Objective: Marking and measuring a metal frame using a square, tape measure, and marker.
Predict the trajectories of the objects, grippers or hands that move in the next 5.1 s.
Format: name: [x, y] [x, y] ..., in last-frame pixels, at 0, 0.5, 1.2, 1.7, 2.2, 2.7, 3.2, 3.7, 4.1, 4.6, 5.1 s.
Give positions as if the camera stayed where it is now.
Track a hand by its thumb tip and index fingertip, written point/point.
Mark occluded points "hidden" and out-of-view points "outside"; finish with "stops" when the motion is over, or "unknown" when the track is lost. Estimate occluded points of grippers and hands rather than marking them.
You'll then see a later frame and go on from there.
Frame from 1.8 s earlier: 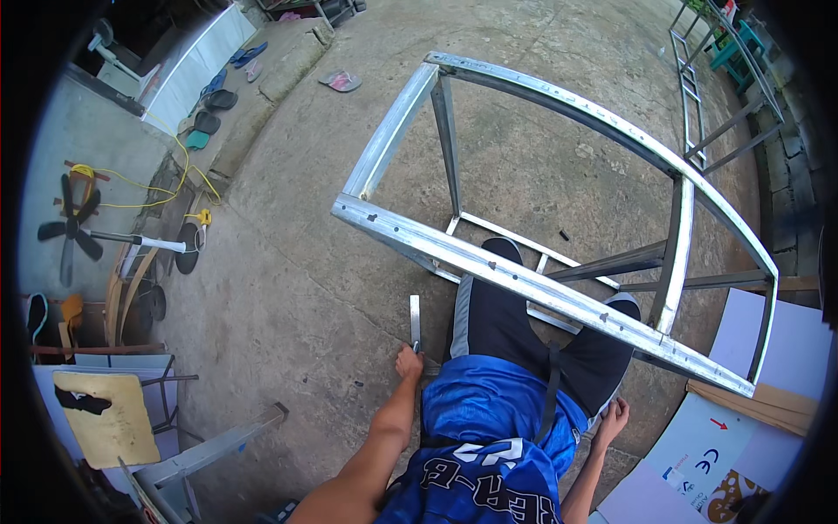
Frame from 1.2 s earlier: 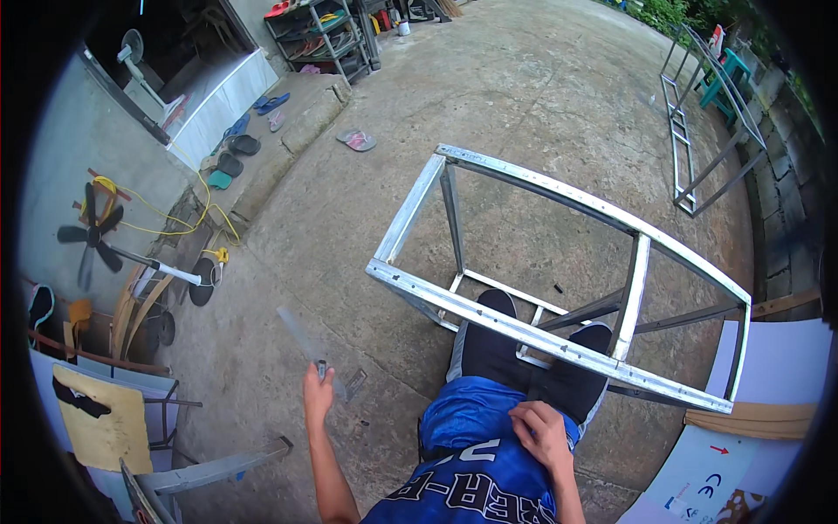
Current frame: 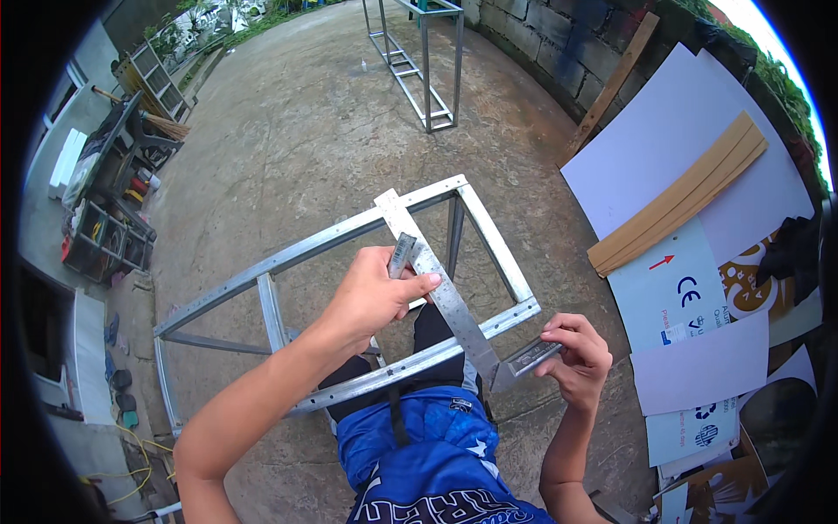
steel try square: [452, 308] [464, 284] [484, 263] [472, 274] [450, 281] [450, 275] [453, 272] [453, 273] stops
silver marker pen: [399, 257] [411, 229] [429, 222] [435, 250] [409, 257] [413, 252] [412, 253] [412, 249] [361, 198] [392, 159] [377, 158]
left hand: [445, 279]/[430, 283] [454, 251]/[440, 257] [465, 239]/[426, 208] [457, 272]/[454, 241] [441, 281]/[436, 248] [446, 277]/[443, 242] [444, 277]/[445, 232] [442, 278]/[440, 230] [428, 204]/[414, 183] [426, 136]/[426, 154] [415, 169]/[393, 177]
right hand: [533, 374]/[547, 333] [533, 364]/[543, 321] [561, 351]/[555, 318] [531, 374]/[534, 323] [515, 369]/[514, 343] [508, 369]/[501, 356] [498, 373]/[493, 360] stops

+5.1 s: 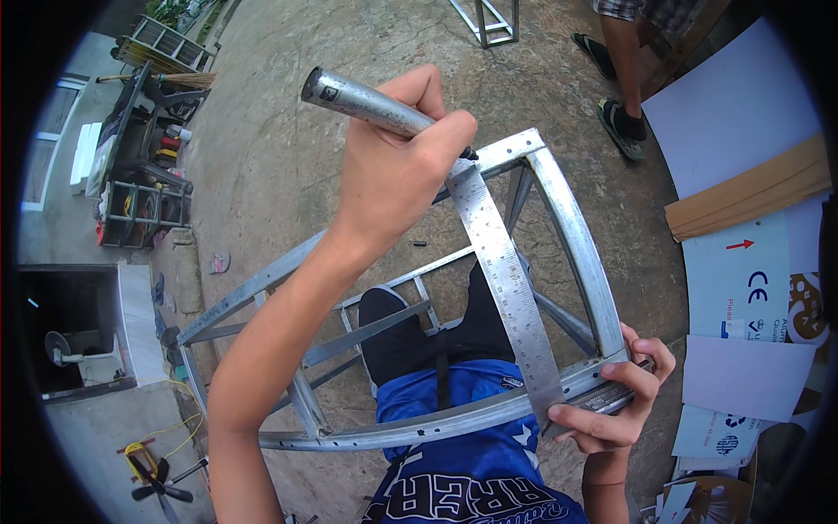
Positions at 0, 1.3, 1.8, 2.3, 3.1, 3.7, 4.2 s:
silver marker pen: [389, 114] [358, 141] [407, 86] [449, 91] [416, 99] [435, 97] [429, 87]
left hand: [459, 127]/[421, 145] [446, 110]/[422, 118] [465, 112]/[429, 133] [485, 119]/[446, 136] [498, 107]/[460, 126] [505, 125]/[454, 135] [499, 118]/[463, 132]

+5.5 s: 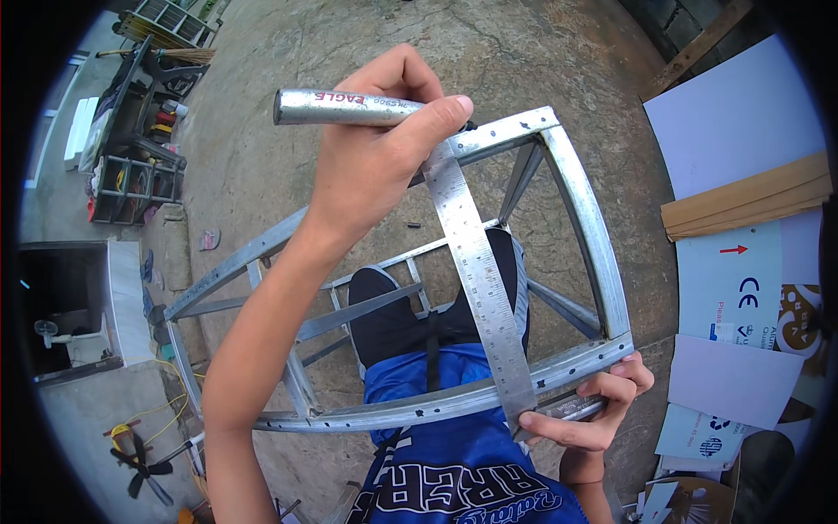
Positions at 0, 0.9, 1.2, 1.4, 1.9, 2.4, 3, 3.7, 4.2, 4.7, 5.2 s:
steel try square: [482, 282] [450, 296] [441, 297] [441, 295] [440, 291] [440, 289] [439, 288] [434, 296] [433, 299] [435, 299] [423, 297]
silver marker pen: [371, 111] [365, 115] [357, 117] [357, 119] [358, 120] [360, 122] [357, 121] [528, 396] stops
left hand: [466, 106]/[440, 116] [448, 116]/[415, 134] [442, 114]/[415, 134] [439, 108]/[416, 129] [439, 109]/[417, 128] [443, 111]/[418, 129] [442, 108]/[419, 128] [623, 380]/[604, 365] [603, 367]/[588, 357] [605, 367]/[594, 358] [608, 354]/[584, 359]
right hand: [508, 428]/[518, 436] [500, 439]/[502, 438] [503, 433]/[500, 441] unknown

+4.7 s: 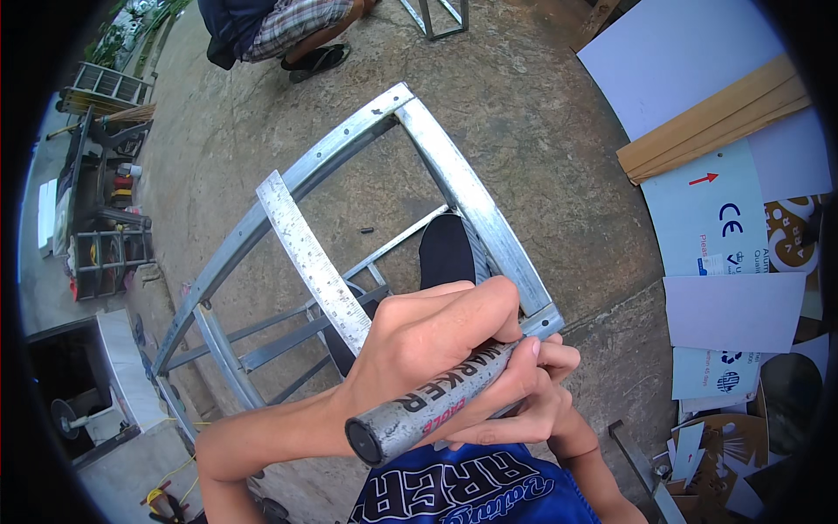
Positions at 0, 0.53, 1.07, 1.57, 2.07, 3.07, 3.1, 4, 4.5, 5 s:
steel try square: [342, 308] [340, 307] [332, 300] [354, 306] [372, 305] [323, 323] [317, 327] [307, 338] [306, 330] [302, 329]
silver marker pen: [436, 400] [426, 397] [387, 353] [268, 121] [238, 124] [160, 237] [158, 251] [206, 293] [207, 296] [198, 300]
left hand: [526, 351]/[506, 343] [525, 336]/[491, 347] [507, 332]/[479, 324] [351, 95]/[343, 107] [302, 119]/[283, 151] [227, 155]/[232, 178] [216, 169]/[225, 185] [238, 238]/[232, 230] [238, 231]/[230, 227] [222, 227]/[223, 211]
right hand: [452, 433]/[452, 435] [445, 446]/[445, 414] [452, 433]/[444, 435] [452, 438]/[441, 432] [461, 432]/[450, 440] [441, 444]/[433, 449] [436, 445]/[427, 449] [415, 451]/[400, 446] [415, 445]/[402, 440] [409, 450]/[404, 437]

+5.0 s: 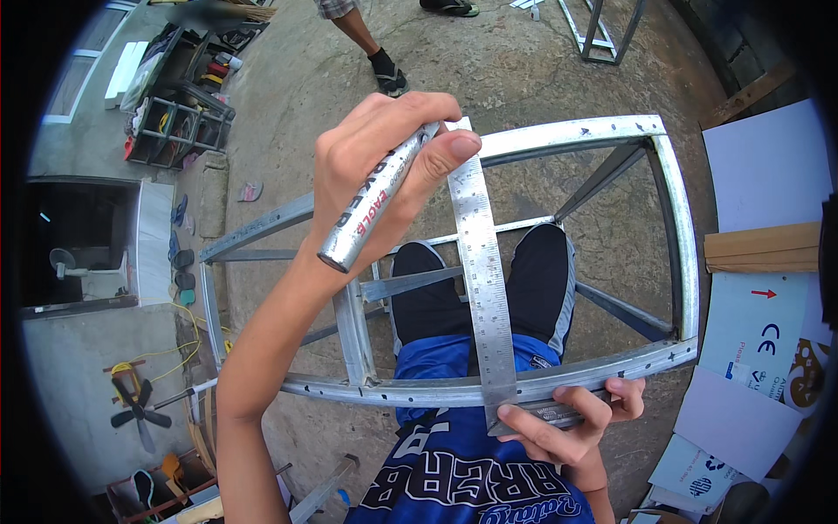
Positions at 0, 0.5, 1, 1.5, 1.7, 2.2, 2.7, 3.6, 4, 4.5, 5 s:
steel try square: [486, 282] [488, 284] [494, 288] [496, 292] [496, 291] [495, 290] [498, 291] [443, 299] [425, 291] [354, 320] [356, 328]
silver marker pen: [375, 198] [390, 68] [421, 73] [438, 78] [426, 72] [419, 72] [435, 74] [386, 99] [345, 94] [255, 185] [297, 137]
left hand: [478, 136]/[458, 120] [466, 92]/[425, 112] [487, 95]/[448, 112] [499, 100]/[454, 114] [485, 92]/[445, 108] [482, 86]/[443, 105] [484, 88]/[452, 112] [459, 118]/[413, 138] [426, 87]/[393, 115] [317, 161]/[294, 160] [357, 130]/[342, 141]
right hand: [496, 436]/[501, 421] [497, 434]/[500, 421] [510, 427]/[502, 425] [508, 423]/[501, 430] [509, 423]/[504, 429] [508, 423]/[504, 423] [504, 427]/[505, 424] [465, 433]/[458, 434] [459, 440]/[452, 432] [398, 429]/[397, 408] [395, 414]/[387, 396]

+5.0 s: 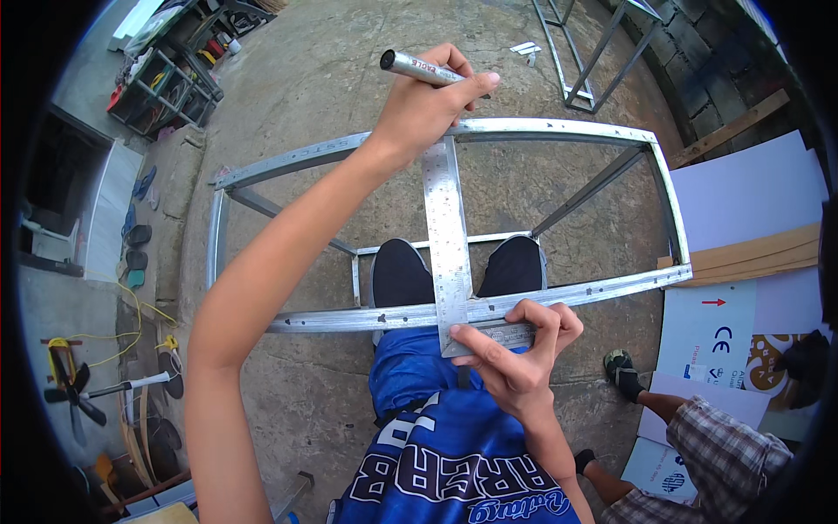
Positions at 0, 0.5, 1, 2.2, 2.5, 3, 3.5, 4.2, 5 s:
steel try square: [449, 249] [449, 245] [460, 245] [495, 239] stops
silver marker pen: [433, 73] [431, 60] [440, 57] [458, 60] [461, 65] [463, 68] [456, 65] stops
left hand: [495, 85]/[468, 91] [484, 74]/[471, 81] [494, 73]/[480, 81] [511, 69]/[496, 77] [523, 83]/[500, 94] [521, 91]/[496, 100] [511, 89]/[482, 94] [491, 88]/[470, 95] [488, 92]/[469, 99]
right hand: [456, 363]/[460, 333] [452, 361]/[462, 330] [470, 355]/[479, 328] [496, 356]/[511, 325] [499, 355]/[510, 328] [495, 358]/[505, 330] [494, 354]/[505, 328] [496, 355]/[506, 329] [501, 351]/[506, 333]

